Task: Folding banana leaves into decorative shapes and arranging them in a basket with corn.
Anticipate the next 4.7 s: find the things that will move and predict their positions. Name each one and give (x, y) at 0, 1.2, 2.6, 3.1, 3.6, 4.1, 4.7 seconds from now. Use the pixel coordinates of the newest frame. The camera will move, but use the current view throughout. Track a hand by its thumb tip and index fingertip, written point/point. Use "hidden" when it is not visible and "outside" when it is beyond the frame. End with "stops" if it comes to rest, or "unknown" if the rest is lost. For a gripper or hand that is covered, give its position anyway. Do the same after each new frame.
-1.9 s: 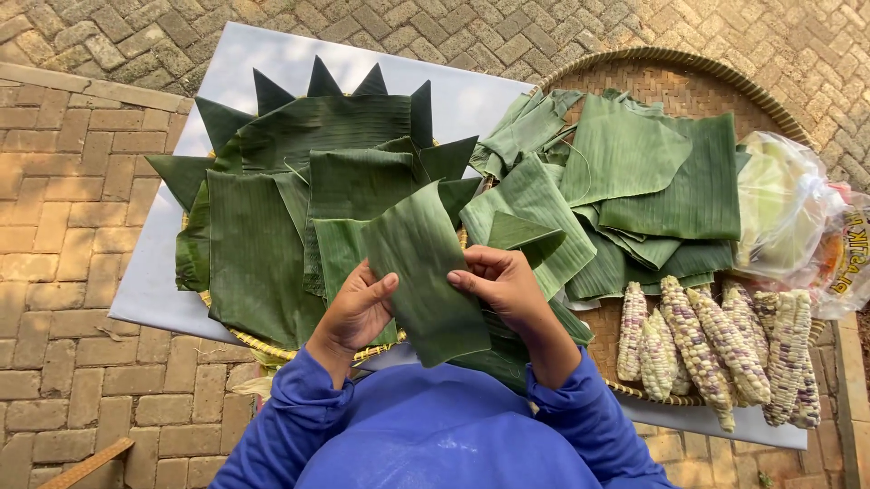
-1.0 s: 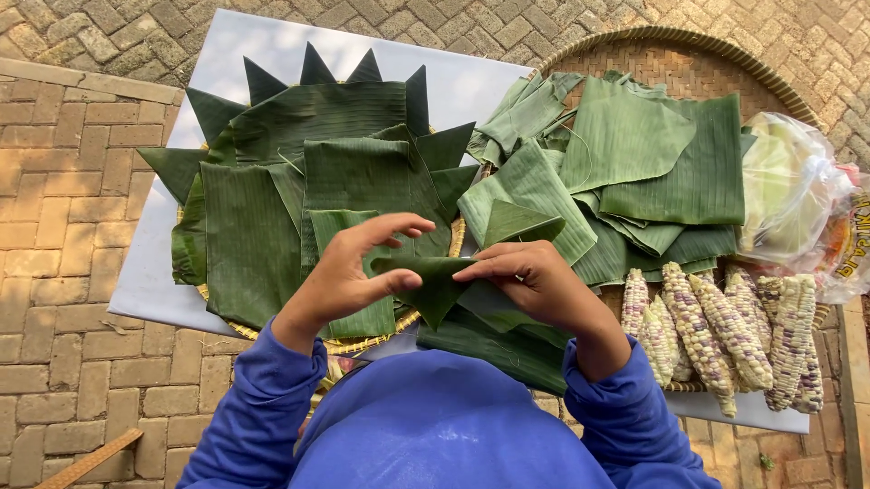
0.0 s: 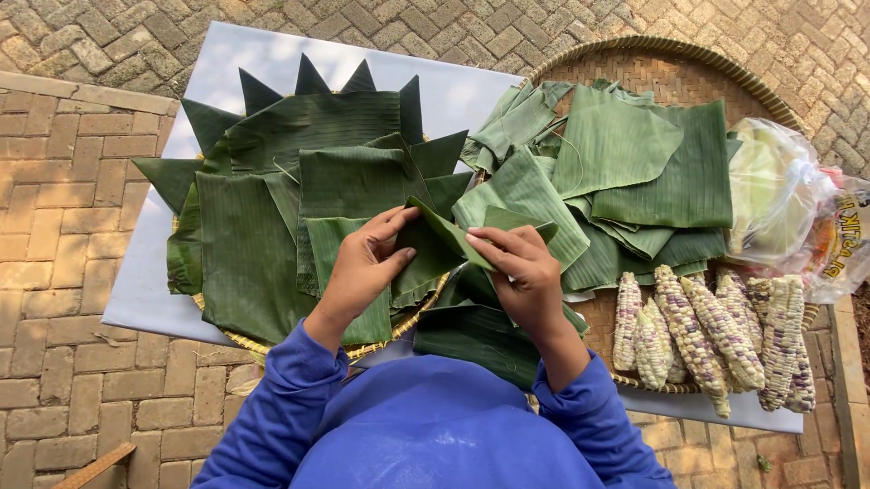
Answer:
banana leaf piece folded into a triangle: (440, 253) (456, 276) (399, 235) (308, 249) (121, 248) (171, 232) (192, 227)
left hand: (411, 251)/(418, 210) (434, 236)/(434, 228) (362, 247)/(394, 234) (285, 238)/(291, 231) (93, 241)/(95, 244) (144, 222)/(142, 225) (184, 219)/(180, 227)
right hand: (484, 259)/(473, 235) (475, 262)/(467, 243) (404, 275)/(397, 256) (321, 217)/(319, 207) (197, 216)/(173, 205) (226, 211)/(216, 212) (205, 206)/(198, 204)

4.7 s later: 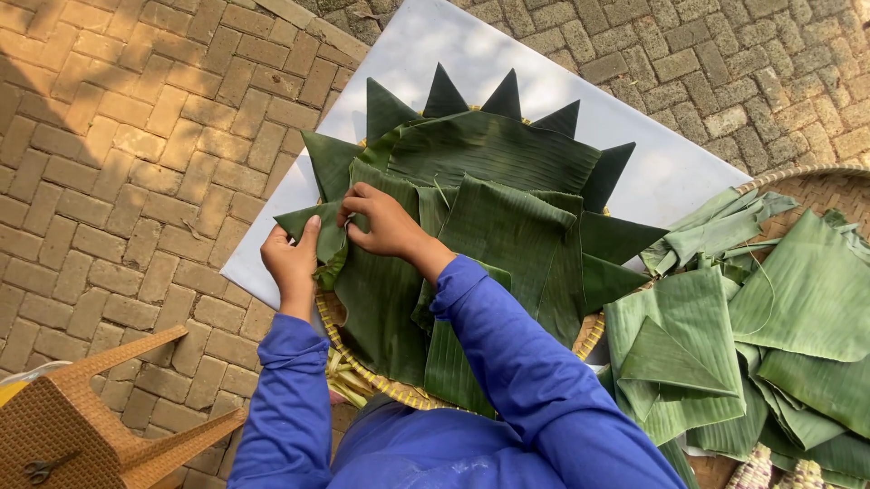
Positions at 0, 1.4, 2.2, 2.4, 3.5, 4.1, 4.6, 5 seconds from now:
banana leaf piece folded into a triangle: (319, 228) (310, 226) (301, 229) (302, 228) (301, 220) (303, 221) (287, 217) (287, 217)
narrow banana leaf piece folded into a triangle: (457, 360) (457, 360) (457, 360) (457, 360) (457, 360) (457, 360) (457, 360) (464, 381)
left hand: (315, 219)/(307, 223) (308, 224)/(300, 222) (325, 260)/(306, 253) (327, 261)/(317, 253) (314, 238)/(297, 236) (322, 255)/(299, 242) (324, 270)/(299, 247) (408, 328)/(485, 358)
right hand: (350, 229)/(344, 225) (335, 258)/(336, 211) (341, 257)/(340, 209) (342, 255)/(341, 207) (327, 277)/(321, 225) (329, 277)/(322, 223) (488, 282)/(494, 248) (509, 459)/(503, 456)

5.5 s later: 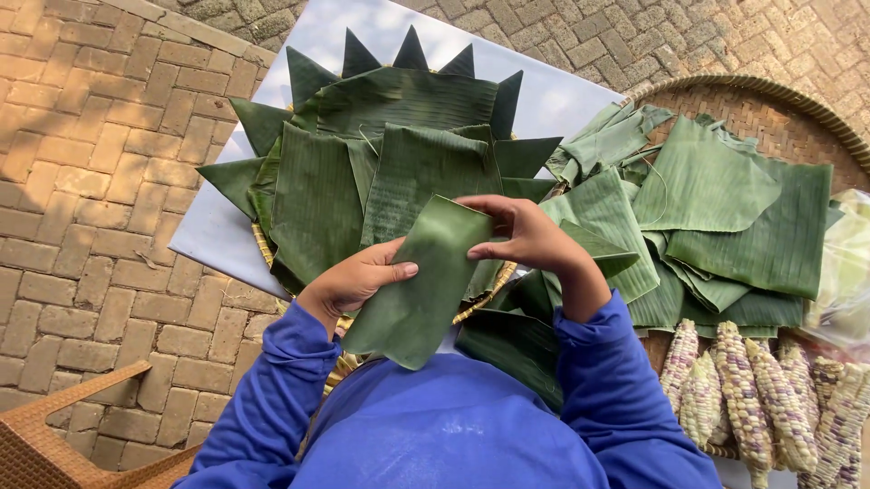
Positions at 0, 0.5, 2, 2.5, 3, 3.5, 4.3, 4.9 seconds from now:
narrow banana leaf piece folded into a triangle: (421, 281) (425, 244) (436, 272) (460, 261) (453, 232) (437, 212) (416, 257) (421, 272)
left hand: (414, 267)/(435, 247) (398, 247)/(410, 224) (403, 296)/(434, 253) (404, 278)/(431, 246) (404, 280)/(428, 234) (391, 265)/(387, 193) (373, 228)/(384, 208) (404, 235)/(392, 198)
right hand: (470, 259)/(465, 214) (450, 235)/(448, 210) (479, 239)/(445, 224) (461, 235)/(451, 214) (469, 180)/(476, 155) (445, 247)/(451, 216) (463, 268)/(423, 257) (417, 252)/(424, 252)

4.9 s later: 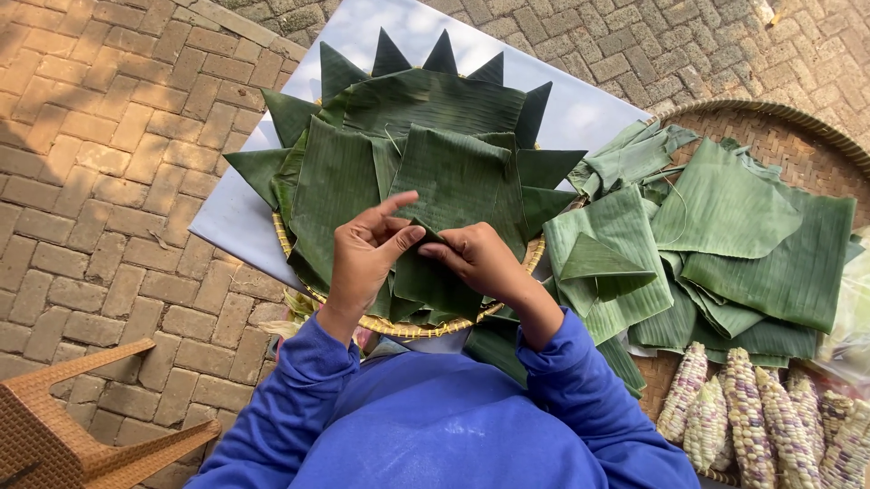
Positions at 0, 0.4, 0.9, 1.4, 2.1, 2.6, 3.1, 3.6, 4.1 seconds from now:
narrow banana leaf piece folded into a triangle: (428, 272) (432, 261) (401, 229) (397, 264) (344, 261) (227, 263) (244, 248) (282, 235) (288, 232)
large dark banana leaf sheet: (336, 187) (336, 187) (336, 187) (336, 187) (336, 187) (325, 183) (334, 176) (333, 171) (334, 168)
left hand: (416, 233)/(406, 196) (403, 240)/(405, 224) (377, 233)/(389, 193) (384, 236)/(396, 244) (324, 263)/(324, 233) (213, 277)/(185, 250) (231, 259)/(206, 231) (270, 247)/(248, 216) (271, 244)/(253, 215)
right hand: (427, 251)/(434, 252) (446, 259)/(435, 253) (421, 270)/(402, 234) (420, 237)/(420, 232) (357, 218)/(356, 221) (297, 233)/(278, 230) (323, 229)/(309, 232) (322, 230)/(304, 206) (332, 211)/(317, 186)

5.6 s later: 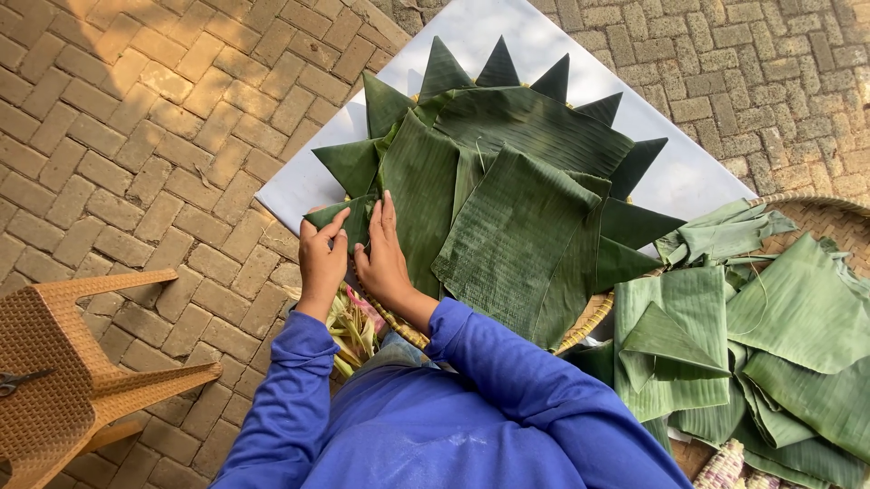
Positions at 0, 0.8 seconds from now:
left hand: (341, 230)/(345, 209) (332, 217)/(338, 165)
right hand: (356, 248)/(373, 198) (354, 241)/(352, 198)

